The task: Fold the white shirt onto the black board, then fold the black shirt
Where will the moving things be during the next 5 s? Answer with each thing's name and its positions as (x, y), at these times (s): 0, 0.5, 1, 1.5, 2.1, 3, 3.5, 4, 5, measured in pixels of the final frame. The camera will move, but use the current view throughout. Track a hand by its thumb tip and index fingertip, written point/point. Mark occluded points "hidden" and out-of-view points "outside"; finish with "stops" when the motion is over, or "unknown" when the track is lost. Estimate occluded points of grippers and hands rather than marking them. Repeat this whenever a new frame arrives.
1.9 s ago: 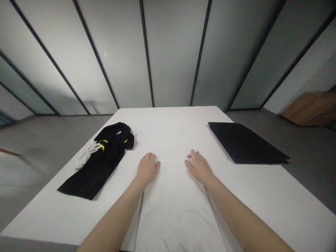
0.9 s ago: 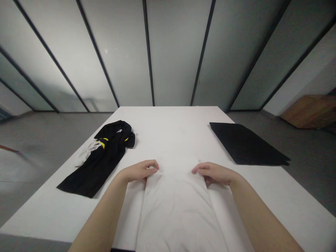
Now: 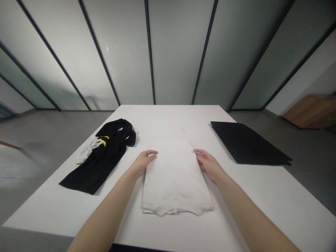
folded white shirt: (175, 178) (171, 175) (172, 172) (173, 158) (171, 151) (175, 153) (175, 153) (176, 179) (171, 181)
left hand: (158, 156)/(157, 154) (157, 156)/(152, 155) (157, 161)/(157, 161) (157, 158)/(158, 157) (162, 162)/(162, 161) (154, 163)/(162, 159) (161, 161)/(164, 162) (173, 207)/(172, 202) (147, 154)/(146, 154)
right hand: (194, 156)/(192, 153) (191, 163)/(188, 161) unknown

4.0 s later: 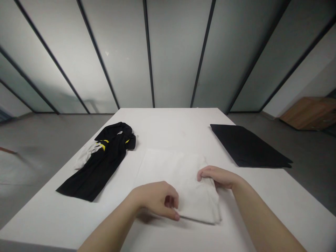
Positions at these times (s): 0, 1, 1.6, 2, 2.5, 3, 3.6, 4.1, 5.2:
folded white shirt: (177, 183) (171, 186) (201, 129) (254, 140) (254, 145) (258, 150) (265, 152) (261, 151) (257, 148)
black board: (247, 146) (247, 146) (247, 146) (247, 146) (247, 146) (241, 154) (230, 147) stops
left hand: (176, 214)/(174, 208) (147, 158)/(146, 158) (149, 152)/(149, 155) (154, 154)/(153, 158) (156, 155)/(154, 160) (157, 155)/(154, 160) (156, 157)/(154, 161) stops
right hand: (199, 177)/(198, 179) (191, 166)/(188, 168) (222, 114)/(212, 113) (278, 146)/(272, 135) (248, 147)/(249, 144) (257, 166)/(260, 162) (223, 139)/(227, 133) (220, 135)/(223, 133) (226, 125)/(225, 125)

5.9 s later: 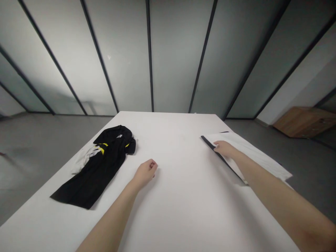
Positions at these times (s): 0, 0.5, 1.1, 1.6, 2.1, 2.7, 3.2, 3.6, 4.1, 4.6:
black printed T-shirt: (100, 167) (100, 167) (100, 167) (101, 167) (128, 176) (164, 177) (164, 179) (168, 191) (169, 191) (167, 204)
crumpled white garment: (84, 160) (84, 160) (84, 160) (84, 160) (84, 160) (106, 157) (105, 159) (105, 159) (107, 157) (107, 157)
black board: (216, 151) (208, 141) stops
left hand: (156, 166)/(156, 169) (157, 166)/(158, 169) (138, 159)/(137, 153) (140, 154)/(141, 148) (182, 203)/(190, 199) (136, 162)/(136, 154) (141, 162)/(136, 167) (127, 165)/(122, 170) (150, 164)/(146, 155) (167, 197)/(155, 202)
right hand: (216, 148)/(214, 145) (211, 147)/(212, 141) (198, 152)/(199, 148) (194, 178)/(191, 173) (185, 188)/(178, 184) (228, 163)/(229, 160) (195, 179)/(193, 175) (211, 172)/(207, 170) (195, 179)/(192, 168) (191, 186)/(198, 200)

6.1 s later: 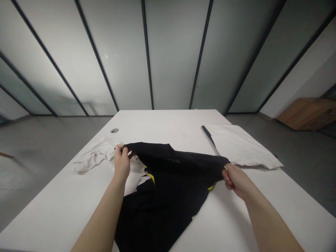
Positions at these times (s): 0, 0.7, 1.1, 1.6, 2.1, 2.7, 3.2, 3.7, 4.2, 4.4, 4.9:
black printed T-shirt: (169, 190) (177, 175) (173, 206) (168, 180) (169, 180) (169, 181) (171, 168) (171, 172) (171, 178) (170, 177) (172, 157)
left hand: (128, 146)/(124, 150) (122, 142)/(122, 148) (139, 177)/(132, 183) (137, 149)/(138, 148) (152, 169)/(147, 171) (140, 168)/(139, 158) (144, 161)/(141, 155) (140, 156)/(136, 154) (144, 176)/(146, 173) (145, 181)/(150, 176) (156, 159)/(157, 152)
right hand: (223, 163)/(226, 172) (235, 156)/(229, 156) (231, 184)/(238, 203) (190, 188)/(181, 178) (196, 174)/(202, 184) (191, 203)/(181, 187) (214, 175)/(217, 180) (239, 203)/(222, 196) (199, 174)/(205, 178) (200, 163)/(198, 163) (192, 140)/(192, 131)

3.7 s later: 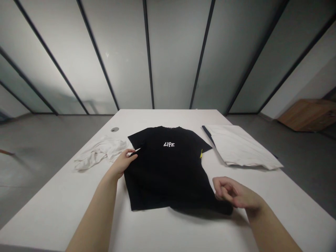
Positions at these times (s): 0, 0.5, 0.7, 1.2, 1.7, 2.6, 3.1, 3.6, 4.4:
black printed T-shirt: (171, 172) (170, 177) (169, 176) (172, 156) (168, 141) (167, 138) (168, 149) (169, 150) (172, 149)
left hand: (140, 155)/(136, 153) (144, 175)/(145, 172) (145, 180)/(149, 175) (156, 158)/(156, 151) (154, 139)/(151, 139) (148, 143)/(146, 137) (144, 155)/(138, 151) (142, 157)/(137, 154) (138, 152)/(137, 151)
right hand: (237, 203)/(221, 195) (199, 174)/(204, 177) (200, 163)/(198, 163) (192, 139)/(192, 131) (173, 147)/(179, 138) (189, 140)/(192, 138) (200, 157)/(201, 161) (201, 165)/(206, 160) (207, 159)/(208, 155)

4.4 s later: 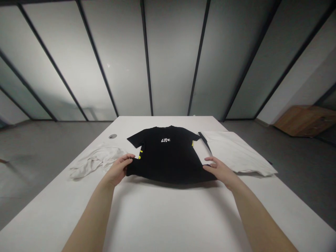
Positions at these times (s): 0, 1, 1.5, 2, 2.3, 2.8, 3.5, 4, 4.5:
black printed T-shirt: (167, 156) (166, 153) (167, 167) (168, 168) (168, 167) (167, 160) (166, 157) (165, 113) (172, 147)
left hand: (134, 160)/(133, 158) (131, 158)/(129, 155) (133, 181)/(134, 178) (141, 186)/(137, 198) (136, 179)/(133, 186) (146, 183)/(148, 169) (150, 168)/(148, 168) (133, 117)/(133, 109) (136, 159)/(139, 155)
right hand: (203, 166)/(204, 161) (208, 156)/(208, 156) (208, 169)/(207, 170) (203, 184)/(213, 195) (201, 181)/(208, 185) (199, 190)/(188, 178) (188, 173)/(192, 175) (194, 125)/(192, 118) (204, 159)/(201, 157)

